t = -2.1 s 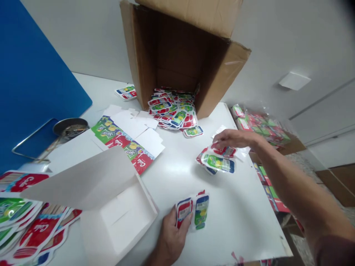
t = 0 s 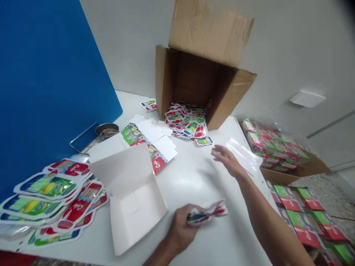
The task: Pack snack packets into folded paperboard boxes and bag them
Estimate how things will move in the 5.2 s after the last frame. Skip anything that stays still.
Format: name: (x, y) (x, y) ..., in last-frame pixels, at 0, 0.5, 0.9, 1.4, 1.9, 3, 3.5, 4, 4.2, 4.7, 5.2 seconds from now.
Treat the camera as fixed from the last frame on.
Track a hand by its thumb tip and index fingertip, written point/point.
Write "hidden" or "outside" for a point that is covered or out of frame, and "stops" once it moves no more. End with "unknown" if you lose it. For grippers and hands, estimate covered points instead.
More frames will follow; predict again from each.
loose pile of snack packets: hidden (187, 129) (188, 144) (195, 151) stops
left hand: (206, 219)/(205, 216) (199, 179)/(199, 177) (209, 197)/(206, 190) (205, 215)/(203, 214) (203, 215)/(201, 215) (204, 218)/(201, 215) (206, 215)/(203, 213) (203, 221)/(200, 211) (209, 225)/(192, 192) stops
right hand: (212, 155)/(213, 147) (184, 124)/(191, 117) (191, 137)/(198, 133) (210, 144)/(218, 139) (198, 152)/(200, 143) (193, 140)/(194, 135) (194, 136)/(197, 133) (214, 211)/(213, 205) (218, 215)/(216, 207) (216, 215)/(214, 206) (221, 214)/(215, 206)

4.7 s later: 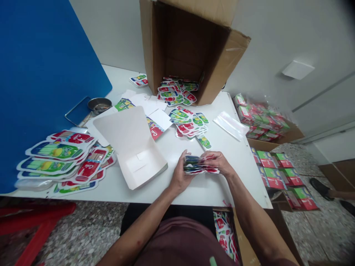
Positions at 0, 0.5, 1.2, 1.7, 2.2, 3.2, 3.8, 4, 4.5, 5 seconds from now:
stack of red and green snack packets: (201, 165) (201, 164) (202, 174) (202, 174) (200, 169) (201, 171) (199, 168) (201, 170) stops
left hand: (200, 172)/(187, 151) (199, 172)/(187, 152) (201, 182)/(197, 168) (198, 181)/(197, 172) (197, 175)/(182, 153) (200, 179)/(194, 167) (199, 175)/(186, 153) (200, 179)/(183, 152) (201, 180)/(194, 159) (196, 179)/(194, 166)
right hand: (204, 164)/(203, 160) (208, 162)/(204, 159) (171, 120)/(177, 107) (178, 116)/(177, 113) (208, 163)/(205, 161) (171, 122)/(169, 116) (209, 153)/(202, 156) (212, 155)/(204, 160) (186, 121)/(188, 110) (176, 114)/(177, 115)

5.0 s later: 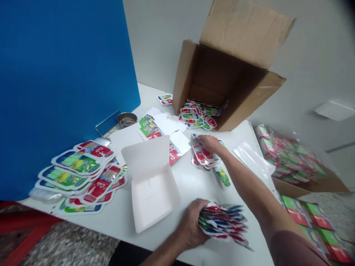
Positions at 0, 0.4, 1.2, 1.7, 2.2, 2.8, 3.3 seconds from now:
stack of red and green snack packets: (223, 223) (222, 219) (228, 231) (225, 229) (226, 229) stops
left hand: (216, 231)/(214, 211) (220, 231)/(204, 191) (226, 249)/(217, 216) (227, 252)/(217, 217) (225, 249)/(217, 217) (226, 249)/(215, 216) (227, 252)/(219, 213)
right hand: (197, 139)/(198, 140) (240, 193)/(233, 186) (206, 150)/(215, 145) (214, 151)/(214, 152) unknown

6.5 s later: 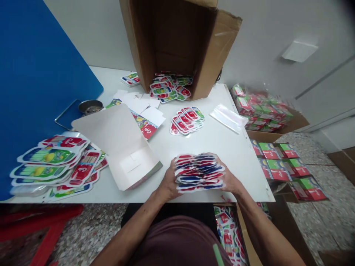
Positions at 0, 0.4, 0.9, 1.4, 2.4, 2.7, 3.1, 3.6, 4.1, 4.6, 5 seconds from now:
stack of red and green snack packets: (199, 173) (201, 166) (144, 160) (131, 161) (136, 161) (131, 162) (158, 164) (157, 162) (158, 165) hidden hidden
Cola and Sprite paperboard box: (126, 151) (126, 151) (126, 151) (126, 151) (132, 153) (130, 154) (158, 157) (157, 154) (158, 156) (159, 176) (162, 180)
left hand: (196, 187)/(187, 158) (200, 186)/(188, 158) (130, 167)/(138, 168) (123, 155)/(121, 172) (133, 172)/(135, 162) (128, 174)/(100, 167) (140, 173)/(131, 161) (156, 169)/(146, 156) (144, 164)/(140, 146) (147, 169)/(149, 170) (152, 215)/(160, 188)
right hand: (203, 188)/(201, 157) (198, 182)/(196, 166) (142, 156)/(142, 156) (121, 159)/(141, 157) (145, 149)/(152, 152) (146, 151)/(152, 137) (173, 164)/(179, 149) (162, 169)/(168, 153) (170, 154)/(170, 139) (172, 167)/(176, 170) (179, 178)/(174, 169)

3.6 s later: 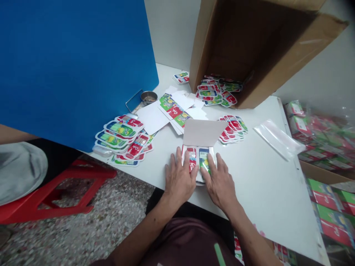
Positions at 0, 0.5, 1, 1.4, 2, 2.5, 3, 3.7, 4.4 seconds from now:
Cola and Sprite paperboard box: (199, 154) (200, 156) (200, 176) (201, 181) (201, 180) (202, 176) (204, 148) (204, 150) (205, 175)
left hand: (197, 168)/(189, 152) (187, 159)/(184, 141) (191, 166)/(190, 166) (186, 209)/(199, 188) (187, 200)/(198, 198) (188, 197)/(200, 196) (201, 136)/(205, 134) (193, 143)/(197, 142) (193, 196)/(204, 189)
right hand: (202, 170)/(208, 156) (212, 158)/(213, 143) (214, 172)/(215, 176) (218, 185)/(212, 174) (218, 204)/(209, 196) (219, 200)/(212, 195) (217, 140)/(212, 136) (214, 143)/(211, 140) (217, 198)/(213, 189)

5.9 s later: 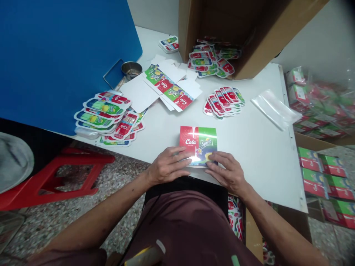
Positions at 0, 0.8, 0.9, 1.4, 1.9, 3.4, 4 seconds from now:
Cola and Sprite paperboard box: (198, 146) (204, 144) (204, 128) (202, 127) (203, 125) (210, 137) (210, 137)
clear plastic bag: hidden hidden hidden hidden (278, 103) (225, 183) (223, 162)
left hand: (187, 170)/(193, 161) (195, 133)/(195, 128) (201, 118)/(195, 117) (201, 111)/(197, 111) (203, 109)/(198, 112) (217, 179)/(221, 177) (191, 157)/(197, 152)
right hand: (209, 171)/(207, 163) (216, 137)/(216, 130) (219, 121)/(217, 123) (226, 111)/(220, 107) (270, 111)/(266, 111) (251, 187)/(240, 183) (245, 176)/(252, 161)

